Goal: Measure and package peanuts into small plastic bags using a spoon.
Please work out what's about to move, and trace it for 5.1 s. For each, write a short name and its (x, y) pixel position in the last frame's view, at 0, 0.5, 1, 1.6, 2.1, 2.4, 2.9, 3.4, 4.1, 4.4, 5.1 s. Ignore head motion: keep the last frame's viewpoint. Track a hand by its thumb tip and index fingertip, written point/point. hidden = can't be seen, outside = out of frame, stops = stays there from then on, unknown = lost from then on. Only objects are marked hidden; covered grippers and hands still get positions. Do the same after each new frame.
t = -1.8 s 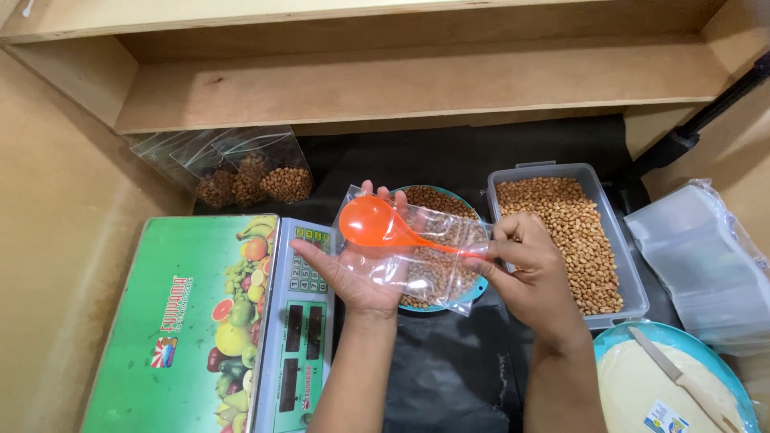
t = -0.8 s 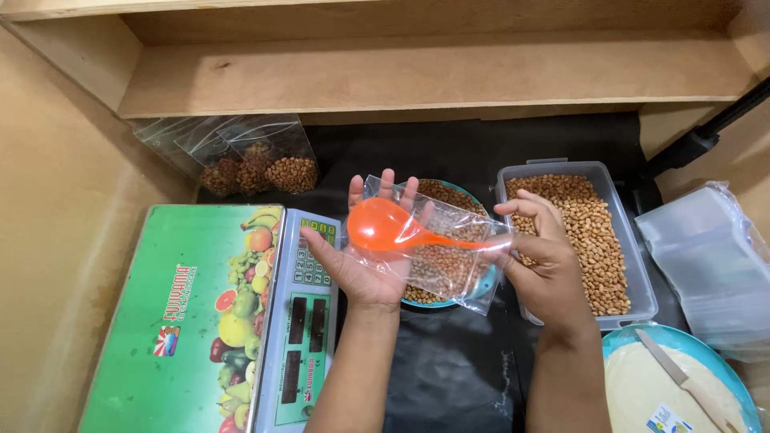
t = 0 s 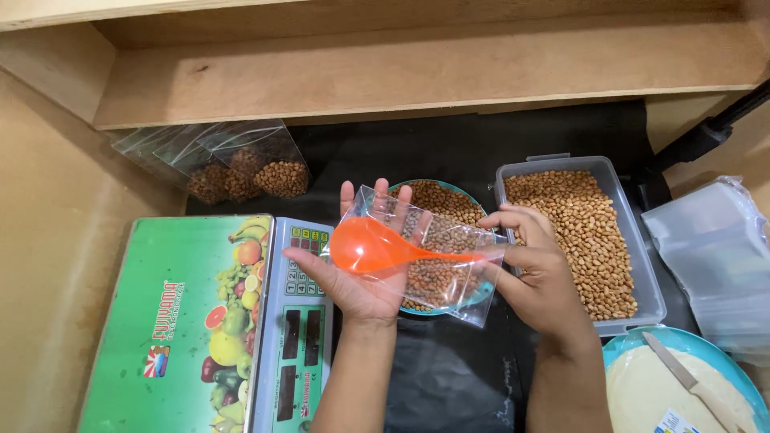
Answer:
orange plastic spoon: (397, 250) (402, 247) (428, 236) (421, 228) (415, 236) (408, 244) (409, 241) (432, 234) (492, 263) (494, 263) (488, 258)
small clear plastic bag: (419, 255) (422, 255) (422, 253) (419, 228) (412, 232) (400, 238) (398, 241) (431, 245) (494, 268) (496, 276) (491, 272)
left hand: (282, 255)/(350, 184) (290, 260)/(362, 182) (283, 261)/(347, 183) (297, 242)/(359, 188) (327, 243)/(355, 175) (320, 257)/(346, 175) (327, 268)/(341, 180) (347, 314)/(363, 178) (424, 258)/(425, 211) (424, 262)/(424, 227) (409, 263)/(413, 225)
right hand: (478, 270)/(474, 255) (476, 266)/(479, 248) (506, 252)/(516, 237) (507, 241)/(514, 248) (479, 267)/(476, 255) (475, 254)/(475, 280) (476, 247)/(492, 284) (490, 241)/(472, 248) (531, 247)/(491, 246) (534, 247)/(489, 240) (531, 239)/(505, 240)

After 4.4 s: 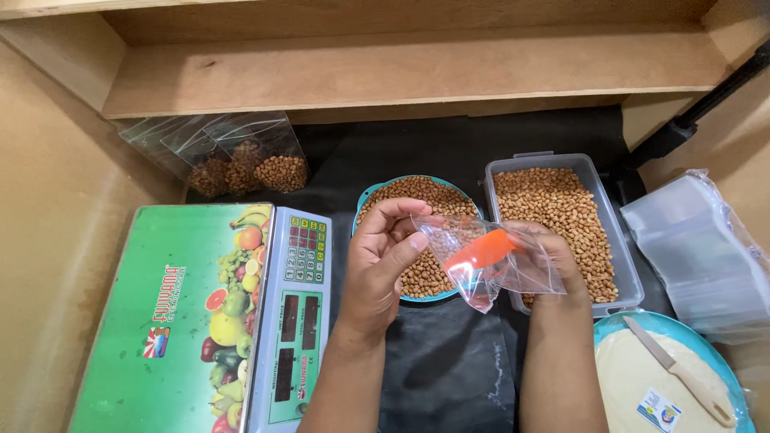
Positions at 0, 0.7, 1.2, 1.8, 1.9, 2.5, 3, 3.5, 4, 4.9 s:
orange plastic spoon: (486, 250) (480, 247) (476, 240) (472, 237) (464, 238) (476, 235) (483, 220) (480, 225) (467, 222) (455, 225)
small clear plastic bag: (487, 257) (483, 255) (479, 250) (471, 246) (467, 247) (471, 243) (474, 225) (469, 228) (459, 226) (458, 225)
left hand: (421, 240)/(421, 208) (407, 243)/(410, 208) (406, 229)/(393, 213) (386, 229)/(396, 216) (394, 227)/(398, 219) (406, 231)/(406, 230) (398, 214)/(397, 216) (398, 205)/(399, 193) (387, 201)/(393, 207) (379, 201)/(383, 202)
right hand: (523, 234)/(481, 229) (520, 228)/(496, 230) (538, 225)/(529, 231) (538, 225)/(531, 230) (532, 229)/(525, 232) (538, 231)/(541, 231) (546, 220)/(546, 222) (542, 224)/(543, 226) (525, 234)/(533, 217) (518, 254)/(537, 238)

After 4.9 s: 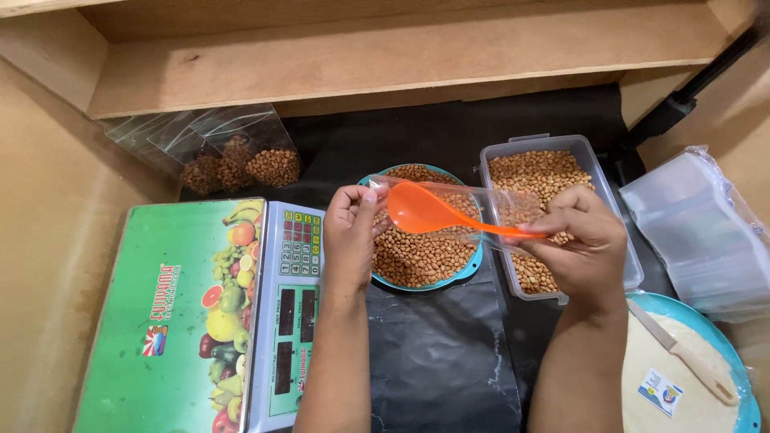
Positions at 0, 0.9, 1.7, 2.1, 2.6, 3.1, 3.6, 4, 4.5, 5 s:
orange plastic spoon: (448, 214) (440, 212) (449, 213) (445, 223) (435, 234) (441, 216) (435, 215) (439, 218) (439, 221) (433, 226)
small clear plastic bag: (451, 214) (448, 214) (448, 213) (443, 221) (437, 234) (441, 225) (442, 216) (444, 221) stops
right hand: (512, 241)/(531, 225) (504, 241)/(503, 220) (523, 230)/(520, 216) (529, 237)/(514, 223) (507, 252)/(491, 237) (517, 236)/(507, 222) (505, 240)/(494, 225) (511, 239)/(500, 225) (519, 242)/(503, 232) (512, 242)/(494, 232)

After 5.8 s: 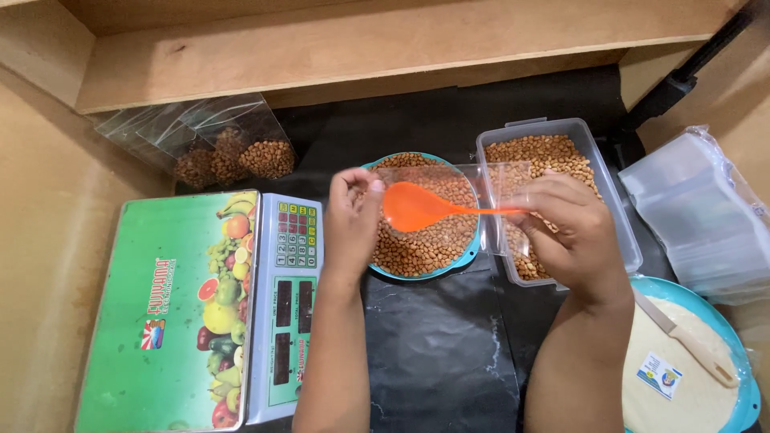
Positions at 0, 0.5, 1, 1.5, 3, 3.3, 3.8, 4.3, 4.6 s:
orange plastic spoon: (439, 208) (457, 230) (450, 227) (453, 216) (535, 186) (531, 188) (535, 190) (579, 206) (583, 210)
small clear plastic bag: (448, 208) (460, 224) (458, 222) (421, 213) (381, 206) (380, 204) (382, 204) (433, 211) (434, 212)
left hand: (378, 184)/(372, 176) (493, 288)/(458, 167) (494, 272)/(455, 174) (462, 234)/(401, 174) (441, 222)/(336, 166) (440, 223)/(335, 167) (447, 222)/(344, 165) (484, 244)/(408, 162) (487, 247)/(411, 164)
right hand: (511, 221)/(504, 207) (491, 237)/(485, 219) (482, 238)/(478, 222) (615, 256)/(609, 235) (684, 235)/(582, 225) (674, 233)/(576, 224) (673, 230)/(576, 218) (667, 202)/(627, 234) (664, 191)/(633, 232)

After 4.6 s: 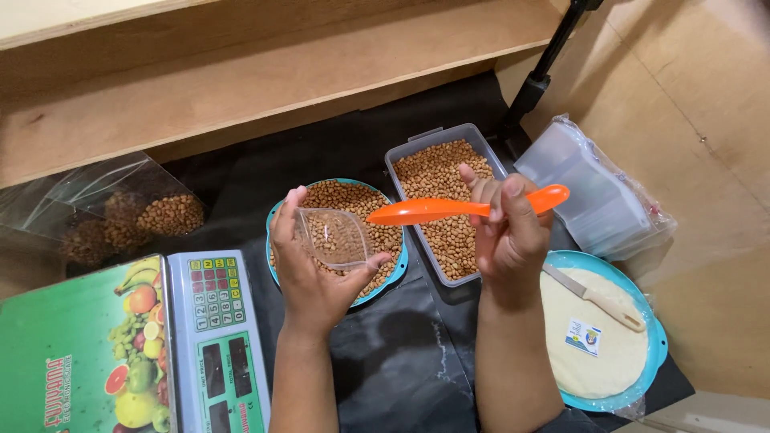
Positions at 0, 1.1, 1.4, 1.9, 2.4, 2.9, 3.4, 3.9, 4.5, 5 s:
orange plastic spoon: (461, 208) (446, 208) (446, 223) (443, 227) (452, 221) (451, 226) (444, 194) (431, 167) (452, 158) (356, 249)
small clear plastic bag: (332, 237) (320, 238) (321, 237) (320, 237) (321, 237) (321, 237) (292, 241) (259, 237) (267, 234) (302, 236)
left hand: (392, 258)/(296, 197) (378, 255)/(281, 199) (378, 255)/(280, 199) (377, 254)/(280, 198) (376, 255)/(282, 199) (375, 254)/(281, 198) (361, 253)/(243, 217) (261, 269)/(185, 207) (257, 259)/(213, 200) (353, 228)/(260, 210)
right hand: (514, 179)/(504, 219) (493, 190)/(481, 227) (501, 190)/(472, 233) (507, 197)/(451, 186) (531, 197)/(457, 189) (550, 205)/(459, 222) (514, 170)/(495, 186) (502, 166)/(491, 167) (542, 179)/(514, 178) (417, 302)/(408, 258)

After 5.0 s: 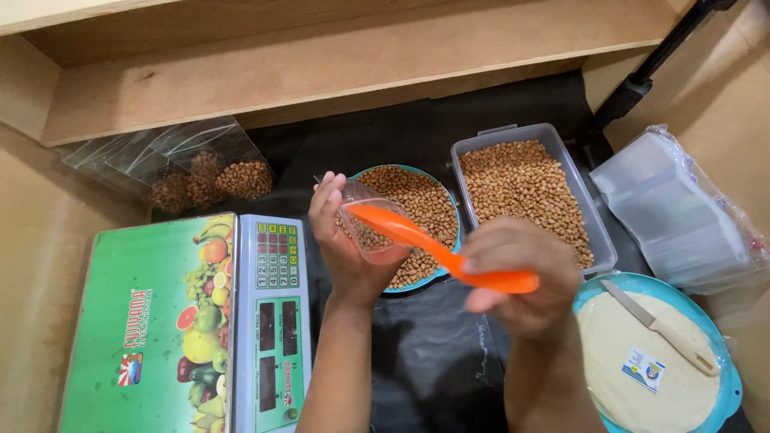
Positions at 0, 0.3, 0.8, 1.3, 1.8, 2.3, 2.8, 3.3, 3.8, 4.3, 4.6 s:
orange plastic spoon: (431, 245) (393, 230) (388, 226) (383, 198) (422, 179) (375, 213) (364, 213) (362, 208) (364, 213) (362, 219) (369, 209)
small clear plastic bag: (371, 223) (367, 221) (379, 219) (390, 210) (430, 186) (387, 224) (372, 226) (382, 227) (377, 227) (377, 230) (382, 222)
left hand: (418, 222)/(337, 192) (426, 229)/(333, 202) (427, 228)/(365, 191) (441, 235)/(428, 199) (328, 215)/(269, 180) (251, 277)/(308, 162) (245, 255)/(273, 172) (264, 250)/(296, 170) (258, 245)/(294, 173) (262, 245)/(298, 171) (263, 240)/(299, 168)
right hand: (490, 311)/(482, 263) (409, 272)/(407, 258) (407, 271)/(408, 256) (439, 234)/(435, 226) (491, 210)/(496, 199) (462, 209)/(454, 200) (441, 225)/(438, 206) (444, 225)/(443, 202) (443, 229)/(440, 211) (444, 230)/(435, 218) (448, 227)/(440, 210)

